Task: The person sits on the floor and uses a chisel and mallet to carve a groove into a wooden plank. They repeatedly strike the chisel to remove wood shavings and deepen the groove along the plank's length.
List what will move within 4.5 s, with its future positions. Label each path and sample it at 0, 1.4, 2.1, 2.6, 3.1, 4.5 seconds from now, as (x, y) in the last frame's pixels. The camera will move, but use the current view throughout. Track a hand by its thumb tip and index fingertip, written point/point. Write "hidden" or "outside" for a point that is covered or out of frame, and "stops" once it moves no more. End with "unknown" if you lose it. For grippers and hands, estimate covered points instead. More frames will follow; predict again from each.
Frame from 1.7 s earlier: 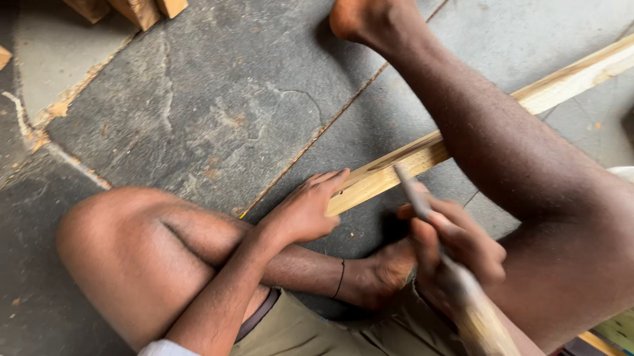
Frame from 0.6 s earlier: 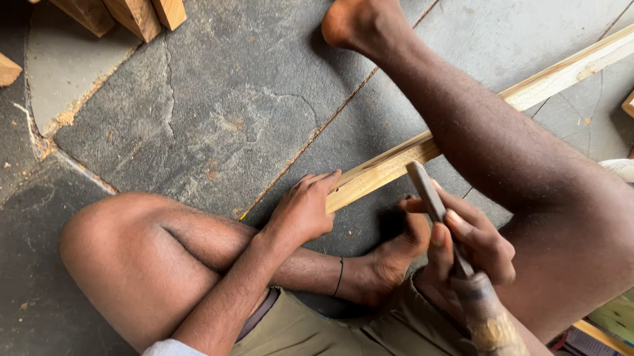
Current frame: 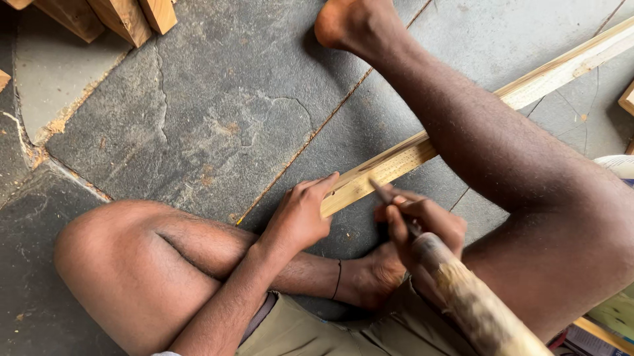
wooden-handled chisel: (432, 253) (421, 244) (422, 244) (464, 270) (433, 251) (443, 246)
right hand: (394, 207)/(401, 205) (384, 201)/(390, 195) (385, 202)/(391, 199) (403, 197)/(406, 190) (399, 209)/(404, 203) (416, 200)/(417, 188)

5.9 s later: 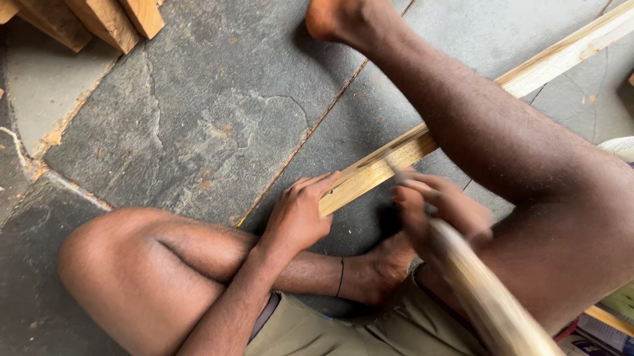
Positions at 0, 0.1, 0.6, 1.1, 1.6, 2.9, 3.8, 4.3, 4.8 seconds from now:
wooden-handled chisel: (446, 239) (434, 230) (454, 246) (445, 246) (442, 244) (435, 238) (456, 244) (515, 234) (462, 300)
long pale wooden plank: (415, 144) (414, 146) (412, 146) (415, 144) (413, 145) (416, 144) (415, 144) (402, 159) (399, 161)
left hand: (323, 208)/(333, 172) (322, 208)/(335, 172) (323, 208)/(335, 171) (324, 207)/(335, 170) (323, 207)/(335, 170) (325, 207)/(337, 170) (325, 209)/(334, 170) (294, 172)/(317, 175) (275, 172)/(301, 179)
right hand: (415, 189)/(425, 189) (391, 187)/(403, 191) (406, 190)/(412, 179) (411, 198)/(417, 190) (401, 197)/(408, 194) (399, 193)/(405, 181) (413, 187)/(423, 186) (456, 208)/(479, 187) (415, 255)/(424, 250)

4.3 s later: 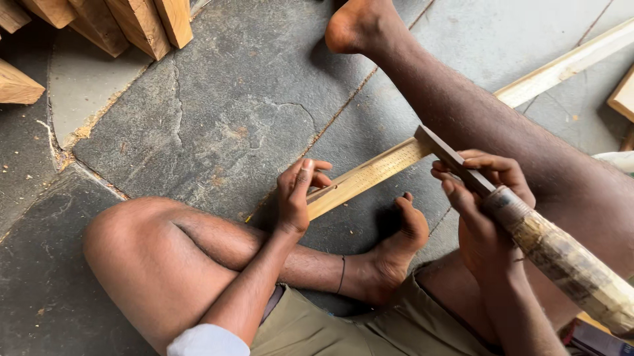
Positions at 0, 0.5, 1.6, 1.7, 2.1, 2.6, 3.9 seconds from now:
wooden-handled chisel: (506, 208) (460, 269) (393, 229) (411, 248) (415, 246) (407, 247) (416, 255)
long pale wooden plank: (406, 153) (403, 156) (397, 140) (398, 139) (400, 139) (401, 138) (408, 154)
left hand: (308, 162)/(328, 168) (290, 162)/(312, 171) (283, 161)/(300, 175) (288, 160)/(303, 176) (289, 161)/(298, 181) (291, 162)/(300, 186) (325, 216)/(325, 188)
right hand: (455, 187)/(475, 168) (418, 231)/(426, 226) (355, 188)/(368, 196) (368, 188)/(379, 196) (368, 186)/(381, 192) (368, 187)/(381, 191) (373, 221)/(384, 215)

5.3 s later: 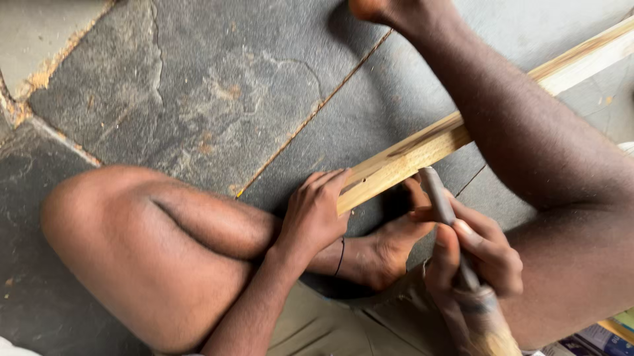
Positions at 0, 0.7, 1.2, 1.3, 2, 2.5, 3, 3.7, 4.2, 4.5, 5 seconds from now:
wooden-handled chisel: (477, 304) (484, 308) (442, 265) (442, 262) (439, 258) (459, 252) (476, 290) (484, 299) (444, 265) (474, 293) (441, 262)
right hand: (416, 215)/(427, 205) (411, 208)/(420, 202) (393, 222)/(400, 210) (398, 212)/(407, 207) (392, 207)/(402, 202) (407, 194)/(417, 189) (466, 216)/(467, 205) (459, 225)/(462, 209) (396, 211)/(410, 202) (433, 217)/(443, 202) (393, 206)/(406, 203)

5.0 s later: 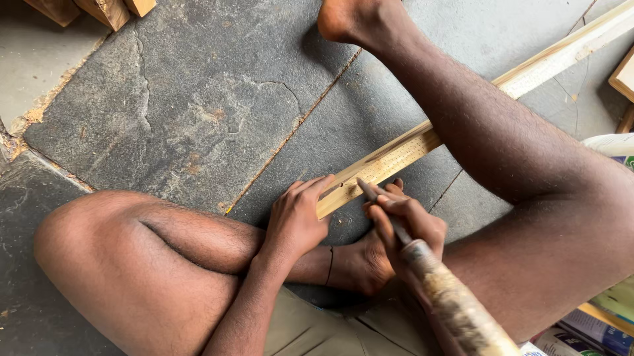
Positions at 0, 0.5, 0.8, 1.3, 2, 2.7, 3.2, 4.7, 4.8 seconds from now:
wooden-handled chisel: (420, 259) (436, 272) (426, 255) (452, 293) (443, 280) (437, 255) (468, 261) (466, 272) (437, 252)
right hand: (372, 209)/(384, 205) (407, 206)/(419, 195) (381, 204)/(389, 195) (421, 211)/(428, 204) (416, 210)/(423, 193) (395, 190)/(402, 182) (417, 194)/(430, 189) (427, 210)/(436, 207) (394, 208)/(404, 201)

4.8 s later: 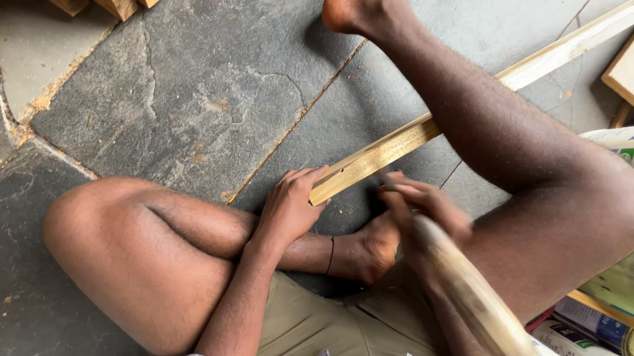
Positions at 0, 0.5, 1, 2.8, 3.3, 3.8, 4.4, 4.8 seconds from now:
wooden-handled chisel: (432, 237) (433, 233) (448, 246) hidden hidden hidden (413, 229) (420, 231)
long pale wooden plank: (416, 133) (413, 135) (410, 139) (415, 116) (418, 120) (422, 112) (418, 116) (416, 114)
left hand: (327, 199)/(325, 166) (326, 201)/(325, 165) (330, 194)/(332, 163) (335, 174)/(344, 137) (334, 179)/(344, 140) (335, 177)/(344, 138) stops
right hand: (391, 196)/(400, 190) (382, 163)/(393, 151) (355, 60)/(364, 45) unknown

